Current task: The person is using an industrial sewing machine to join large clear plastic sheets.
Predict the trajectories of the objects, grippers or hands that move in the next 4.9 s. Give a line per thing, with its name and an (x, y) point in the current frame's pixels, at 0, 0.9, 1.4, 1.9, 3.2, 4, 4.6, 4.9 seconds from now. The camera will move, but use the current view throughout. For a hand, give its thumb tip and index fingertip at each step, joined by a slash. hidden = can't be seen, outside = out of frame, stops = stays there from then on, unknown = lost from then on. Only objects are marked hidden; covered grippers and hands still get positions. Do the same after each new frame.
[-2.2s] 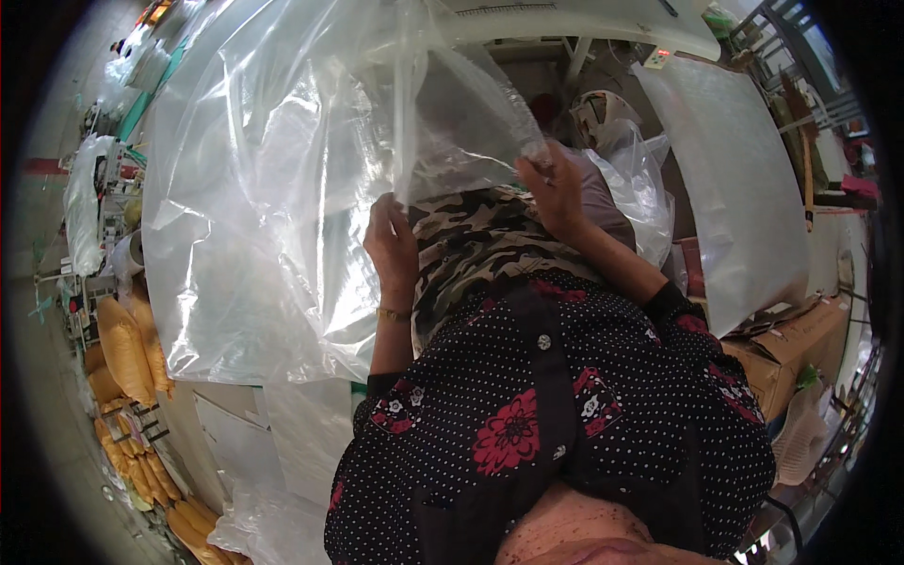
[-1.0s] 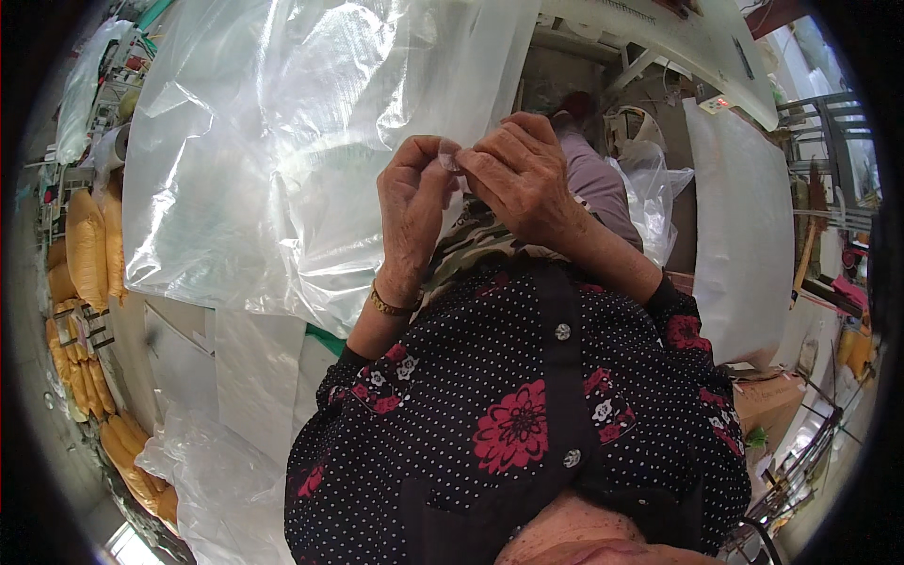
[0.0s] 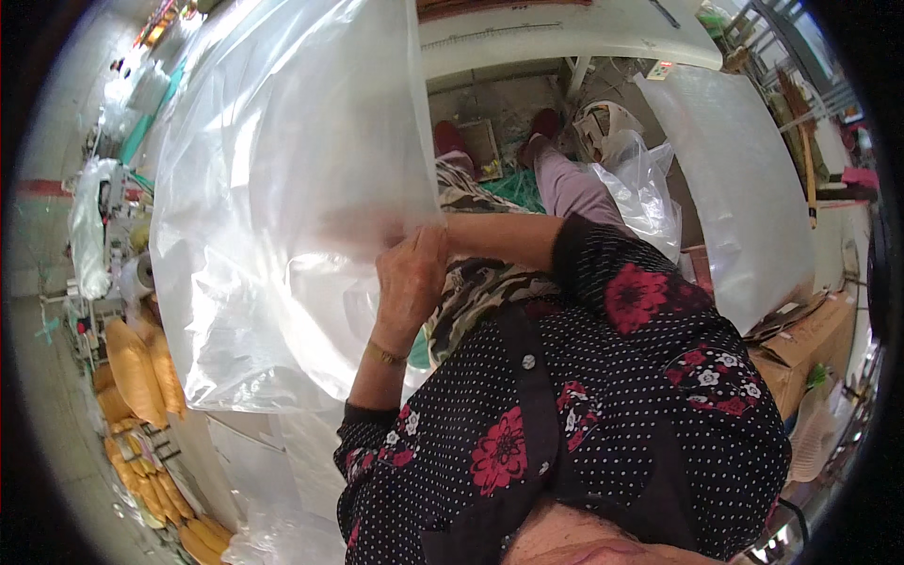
large clear plastic sheet: (297, 198) (320, 257) (319, 272) (314, 279) (294, 166) (301, 142) (292, 119) (281, 118)
left hand: (444, 238)/(438, 237) (452, 222)/(457, 233) (456, 231)/(432, 210) (434, 238)/(427, 220) (420, 241)/(426, 210) (434, 177)/(439, 155) (417, 48)/(419, 36) outside
right hand: (482, 142)/(467, 123) (472, 201)/(458, 206) (463, 209)/(454, 207) (438, 196)/(439, 185) (406, 60)/(398, 30) (411, 16)/(422, 31) outside/(415, 17) outside/(403, 6)

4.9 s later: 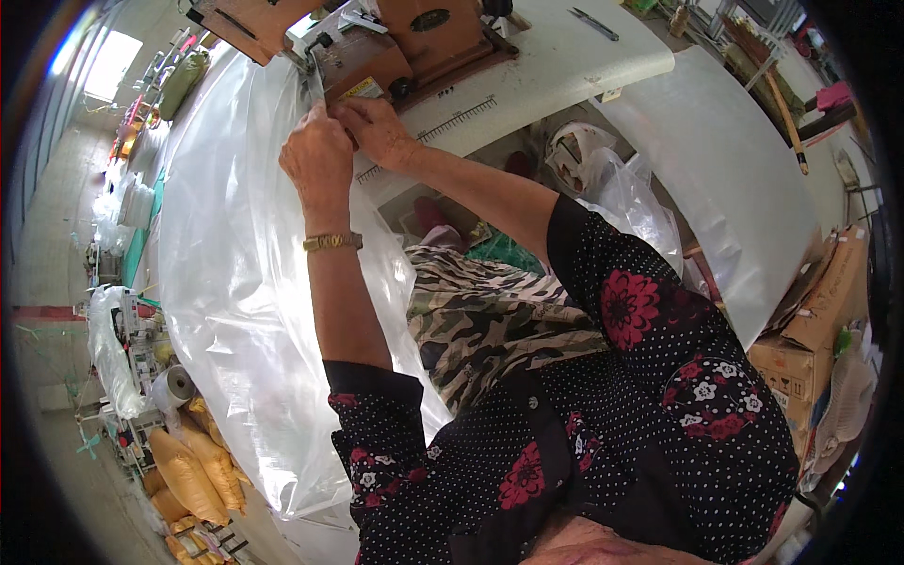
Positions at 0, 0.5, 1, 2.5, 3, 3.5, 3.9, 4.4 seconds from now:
left hand: (329, 115)/(325, 101) (351, 156)/(345, 138) (343, 135)/(337, 111) (228, 549)/(175, 435) unknown
right hand: (335, 113)/(334, 124) (357, 100)/(329, 84) (360, 107)/(328, 92) (352, 108)/(336, 91) (367, 137)/(380, 129) (364, 142)/(377, 133) (388, 122)/(405, 114) (382, 143)/(393, 137)

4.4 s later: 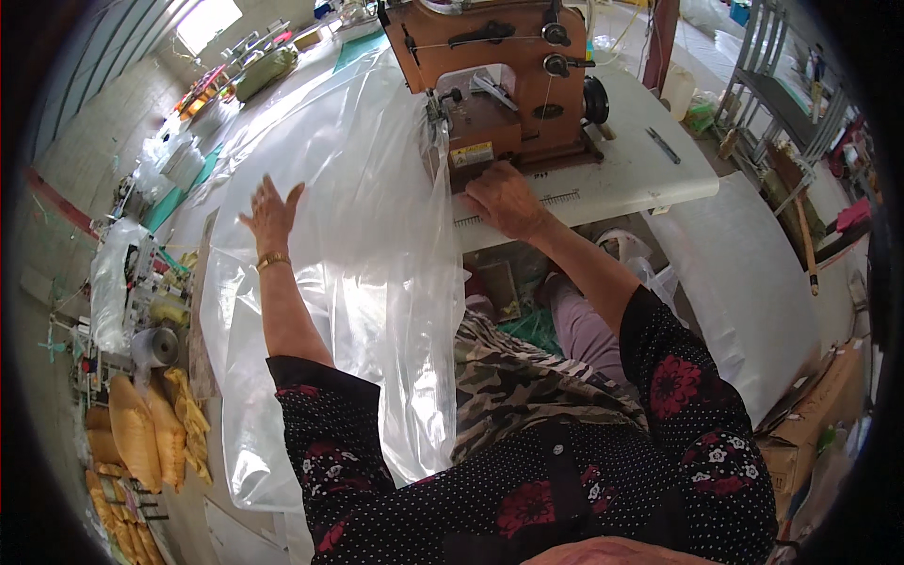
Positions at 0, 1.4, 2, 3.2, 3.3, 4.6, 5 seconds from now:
large clear plastic sheet: (346, 268) (340, 291) (355, 309) (446, 218) (446, 216) (448, 226) (440, 231)
left hand: (302, 187)/(265, 177) (304, 226)/(301, 231) (288, 237)/(273, 234) (394, 110)/(384, 105) (393, 108)/(384, 101) (397, 107)/(393, 109) (391, 108)/(387, 109)
right hand: (467, 201)/(478, 199) outside (474, 157)/(484, 152) (486, 187)/(500, 193) (485, 187)/(499, 193) (587, 82)/(595, 95) (592, 116)/(591, 102)

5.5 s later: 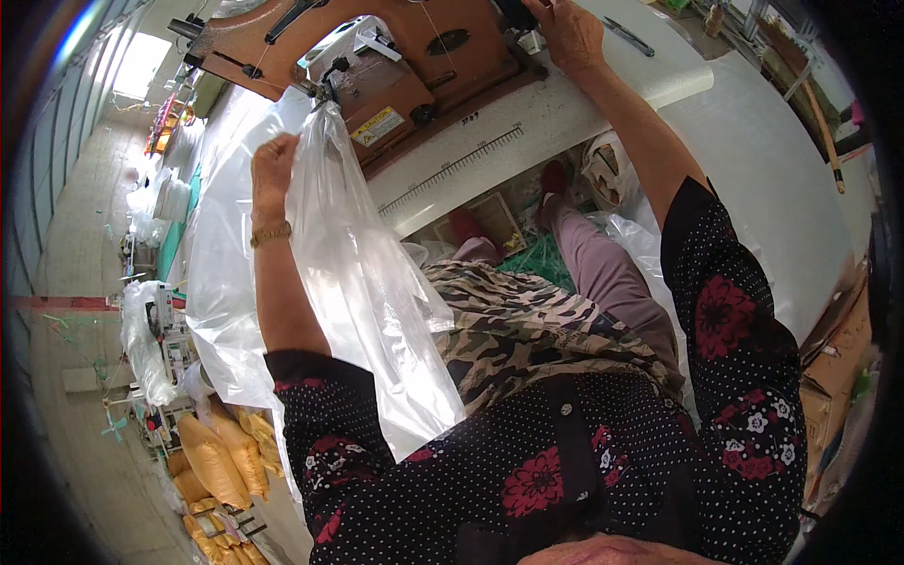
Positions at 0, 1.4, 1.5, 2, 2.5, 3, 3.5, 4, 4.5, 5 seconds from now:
large clear plastic sheet: (325, 268) (298, 365) (297, 341) (300, 340) (296, 325) (327, 335) (320, 349) (341, 363) (325, 345) (321, 347)
left hand: (296, 140)/(296, 143) (379, 334)/(369, 335) (363, 349)/(359, 341) (239, 406)/(208, 395) (173, 427)/(163, 416) (357, 358)/(345, 346) (420, 397)/(410, 389) (313, 392)/(322, 398) (343, 392)/(339, 400) (448, 298)/(388, 263)
right hand: (529, 10)/outside (317, 262)/(314, 277) (370, 260)/(371, 255) (375, 328)/(361, 329) (422, 375)/(428, 385) (433, 322)/(420, 295) (408, 313)/(384, 289) (375, 312)/(388, 297) (419, 281)/(419, 274) (349, 107)/(349, 103)

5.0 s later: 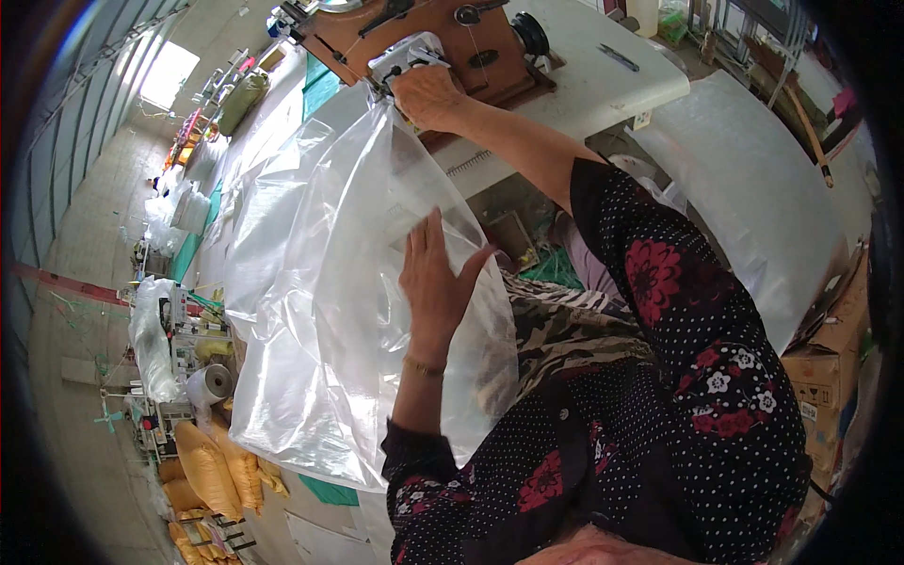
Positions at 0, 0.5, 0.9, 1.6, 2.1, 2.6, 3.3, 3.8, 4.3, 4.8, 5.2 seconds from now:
large clear plastic sheet: (360, 297) (363, 288) (358, 290) (356, 293) (370, 292) (375, 315) (376, 303) (373, 307) (371, 305) (355, 290) (351, 285)
left hand: (485, 248)/(437, 212) (433, 191)/(431, 183) (428, 197)/(425, 175) (455, 191)/(439, 184) (378, 299)/(366, 286) (415, 315)/(406, 297) (460, 213)/(440, 215) (443, 228)/(441, 228) (440, 235)/(438, 237) (418, 241)/(412, 245) (427, 248)/(429, 243)
right hand: (407, 101)/(407, 98) (404, 95)/(402, 90) (397, 91)/(400, 87) (403, 93)/(404, 87) (474, 237)/(489, 237) (451, 217)/(451, 206) (487, 250)/(487, 250) (476, 281)/(488, 278) (464, 314)/(472, 306) (397, 305)/(385, 290) (419, 188)/(411, 175)

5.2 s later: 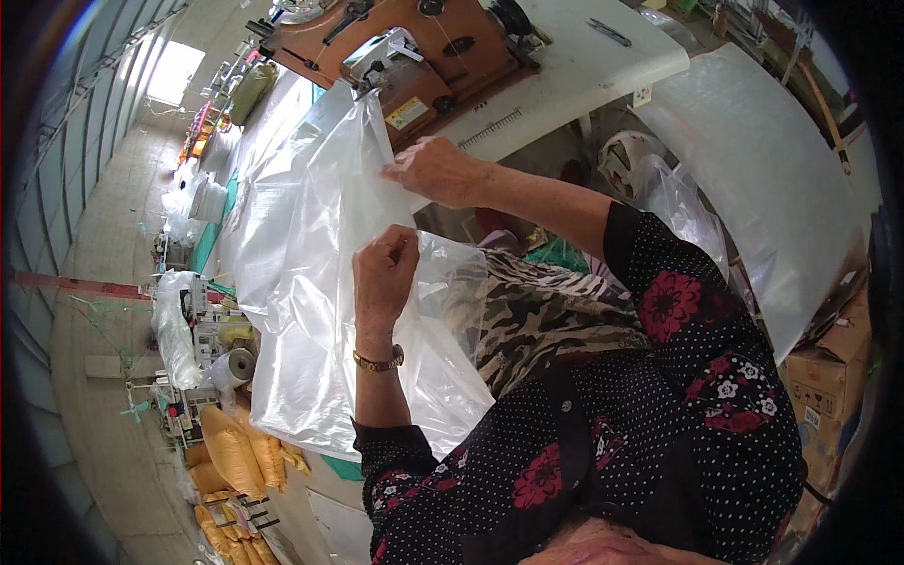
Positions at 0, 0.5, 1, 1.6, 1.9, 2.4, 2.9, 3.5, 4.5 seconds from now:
metal tweezers: (405, 49) (405, 49) (405, 49) (396, 46) (403, 89) (392, 109) (382, 104) (378, 102) hidden
left hand: (408, 244)/(410, 239) (395, 115)/(375, 116) (380, 121)/(376, 118) (383, 120)/(379, 112) (377, 123)/(374, 113) (381, 118)/(377, 110) (380, 122)/(376, 114) (377, 121)/(374, 105) (377, 123)/(363, 103)
right hand: (401, 184)/(392, 172) (406, 187)/(409, 179) (415, 96)/(412, 76) (409, 73)/(409, 70) (418, 100)/(414, 96) (403, 117)/(400, 129) (386, 117)/(385, 127) (390, 119)/(394, 111) (388, 118)/(383, 110)

